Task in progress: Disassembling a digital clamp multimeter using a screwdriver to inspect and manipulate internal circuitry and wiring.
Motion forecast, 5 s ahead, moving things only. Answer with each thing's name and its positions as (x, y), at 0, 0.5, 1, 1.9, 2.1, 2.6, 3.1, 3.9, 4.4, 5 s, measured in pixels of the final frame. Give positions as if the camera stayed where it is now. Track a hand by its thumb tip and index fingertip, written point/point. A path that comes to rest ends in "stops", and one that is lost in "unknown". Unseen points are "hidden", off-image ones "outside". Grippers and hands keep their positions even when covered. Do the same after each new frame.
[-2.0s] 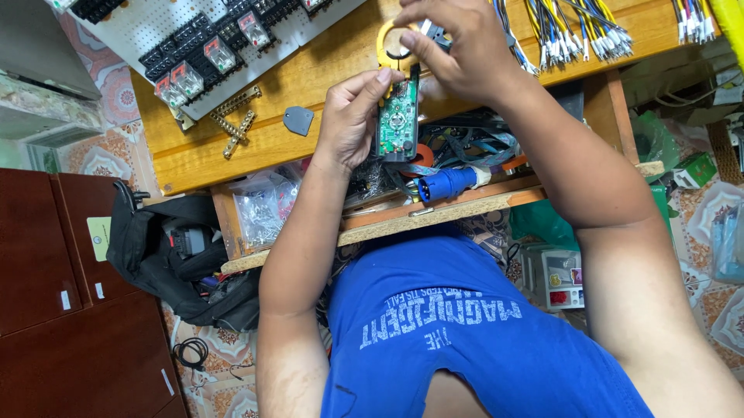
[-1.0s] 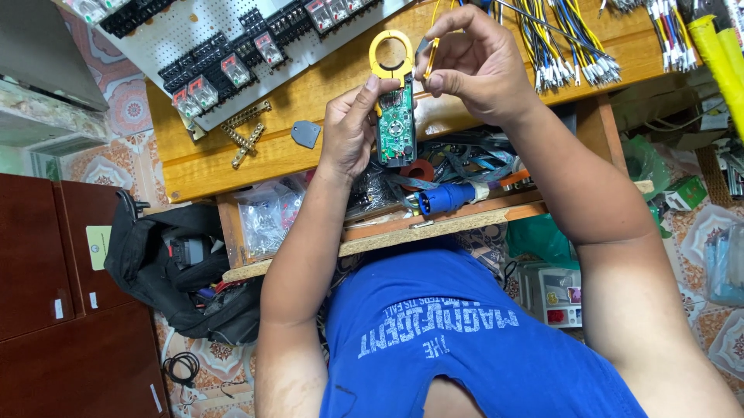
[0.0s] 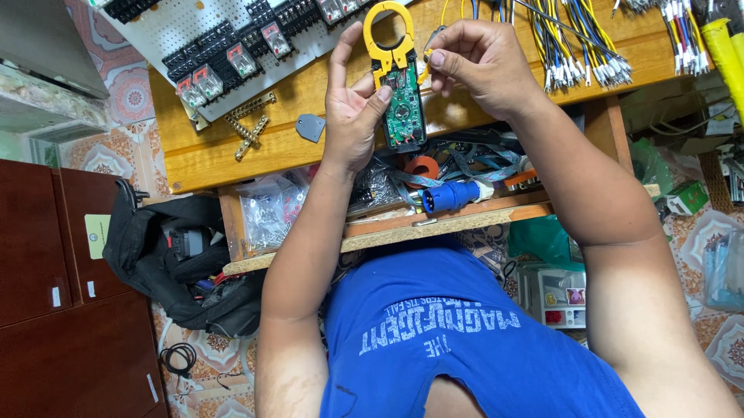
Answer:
small yellow plastic trigger lever: (424, 70) (424, 73) (422, 75) (419, 83) (419, 80) (419, 77) (416, 80) stops
left hand: (392, 86)/(354, 29) (380, 81)/(368, 36) (376, 74)/(373, 40) (379, 76)/(368, 73) (367, 72)/(370, 71) (370, 71)/(366, 59) (370, 71)/(369, 61) (377, 73)/(374, 60) (378, 74)/(377, 61) (406, 94)/(376, 56)
right hand: (428, 62)/(428, 56) (430, 69)/(430, 61) (426, 69)/(426, 62) (420, 74)/(424, 69) (421, 68)/(425, 64) (421, 70)/(422, 56) (417, 73)/(422, 62) stops

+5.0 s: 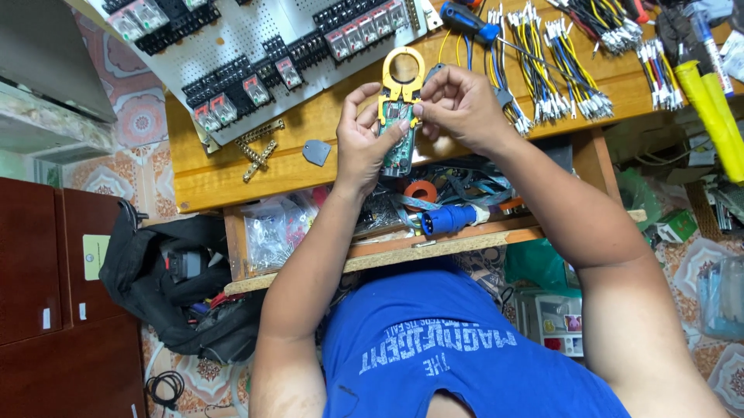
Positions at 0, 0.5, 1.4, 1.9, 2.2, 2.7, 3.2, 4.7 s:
left hand: (407, 124)/(380, 90) (409, 126)/(377, 88) (365, 100)/(392, 85) (368, 99)/(393, 93) (368, 100)/(389, 94) (369, 103)/(391, 91) (371, 102)/(388, 92) (365, 105)/(394, 93)
right hand: (415, 108)/(424, 99) (409, 111)/(420, 100) (410, 110)/(419, 104) (417, 98)/(426, 99) (416, 100)/(425, 102) (416, 101)/(423, 103) (414, 104)/(424, 106) (405, 108)/(412, 115)

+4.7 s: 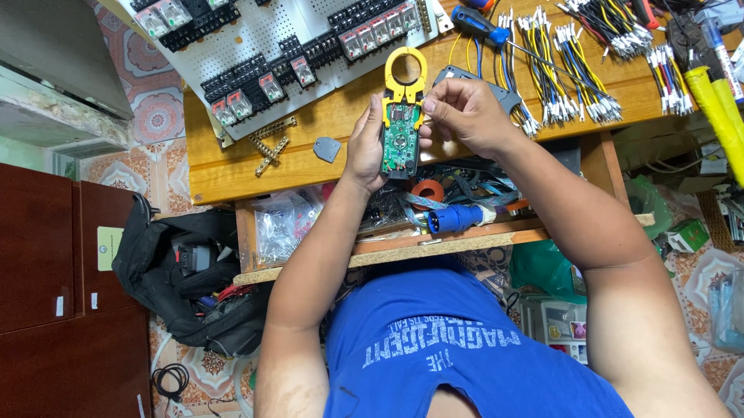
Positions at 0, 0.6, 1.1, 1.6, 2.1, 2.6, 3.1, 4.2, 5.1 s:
clamp meter body with yellow jaws and green circuit board: (402, 117) (402, 115) (402, 114) (367, 100) (407, 117) (422, 145) (415, 116) (417, 125) (388, 146)
small yellow plastic trigger lever: (421, 115) (421, 114) (422, 111) hidden hidden hidden hidden hidden (439, 120)
small yellow plastic trigger lever: (386, 113) (386, 112) (386, 112) (349, 101) (393, 107) (417, 129) (428, 101) (433, 100) hidden
left hand: (376, 102)/(404, 91) (378, 98)/(406, 93) (376, 98)/(400, 90) (339, 96)/(361, 75) (388, 104)/(394, 76) (411, 123)/(434, 130) (382, 101)/(414, 88) (373, 104)/(419, 106) (341, 96)/(415, 113)
right hand: (415, 105)/(422, 113) (422, 102)/(428, 111) (423, 101)/(432, 115) (427, 114)/(437, 120) (412, 116)/(418, 82) (423, 123)/(423, 116) (434, 103)/(441, 106) (435, 105)/(436, 106) (430, 96)/(429, 82)

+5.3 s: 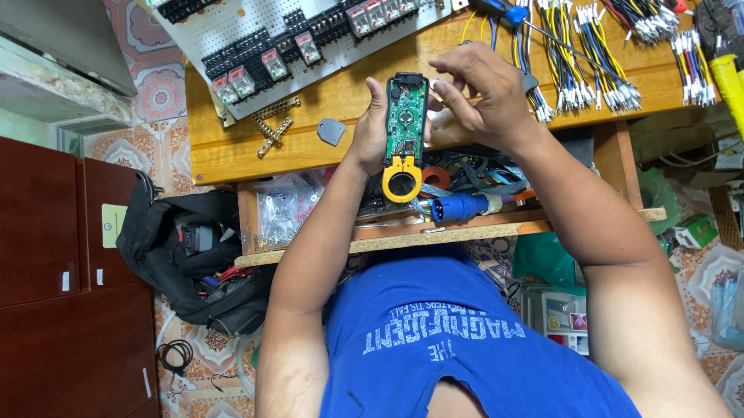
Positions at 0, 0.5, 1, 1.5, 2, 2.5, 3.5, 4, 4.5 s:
left hand: (370, 80)/(437, 104) (386, 88)/(436, 122) (387, 86)/(440, 113) (387, 84)/(442, 105) (391, 81)/(437, 117) (383, 82)/(442, 103) (353, 81)/(426, 89) (353, 77)/(426, 78) (349, 78)/(423, 72)
right hand: (436, 82)/(434, 62) (429, 96)/(426, 80) (431, 94)/(430, 78) (428, 97)/(428, 82) (429, 95)/(431, 83) (453, 65)/(447, 54) (435, 91)/(436, 89) stops

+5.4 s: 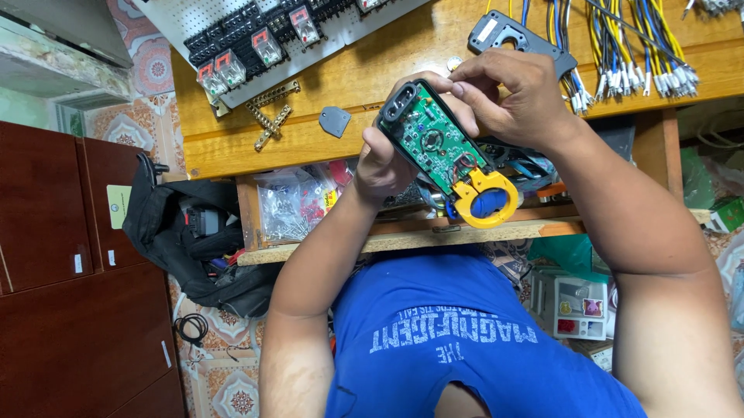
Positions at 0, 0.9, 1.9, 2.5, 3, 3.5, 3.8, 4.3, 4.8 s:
clamp meter body with yellow jaws and green circuit board: (448, 156) (445, 73) (465, 111) stops
screwdriver with blue and black handle: (595, 6) (595, 6) (595, 6) outside (575, 7) (455, 164) (455, 143) (442, 124) (427, 131)
left hand: (369, 140)/(447, 88) (386, 108)/(380, 45) (441, 143)/(411, 98) (441, 135)/(413, 84) (439, 136)/(419, 82) (438, 133)/(428, 88) stops
right hand: (452, 84)/(455, 82) (517, 58)/(500, 29) (553, 20)/outside outside outside/(544, 9) (467, 34)/(460, 26) (456, 36)/(452, 22) (439, 46)/(447, 33) (443, 34)/(444, 48)

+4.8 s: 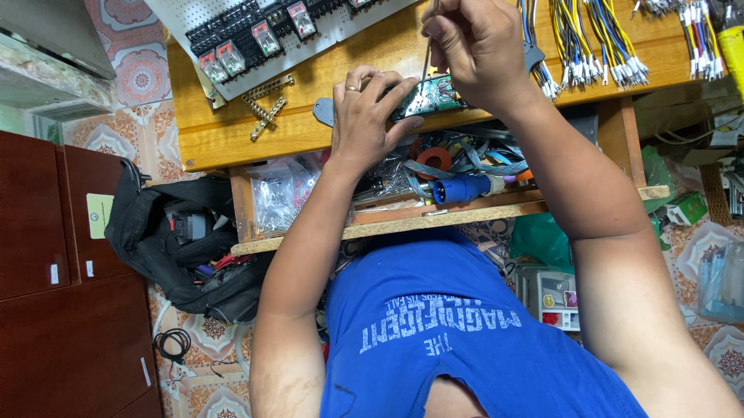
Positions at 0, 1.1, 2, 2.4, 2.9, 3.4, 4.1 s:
screwdriver with blue and black handle: (435, 12) (459, 18) (442, 25) (450, 16) (451, 9) (451, 17) (453, 23)
left hand: (423, 120)/(416, 78) (423, 121)/(411, 81) (423, 121)/(411, 82) (424, 122)/(411, 83) (425, 115)/(411, 73) (443, 83)/(437, 86) (442, 81)/(435, 90)
right hand: (428, 19)/(429, 33) (453, 30)/(448, 46) (433, 58)/(442, 54) (440, 50)/(438, 51) (440, 45)/(442, 46) (443, 51)/(444, 48) (430, 56)/(450, 56)

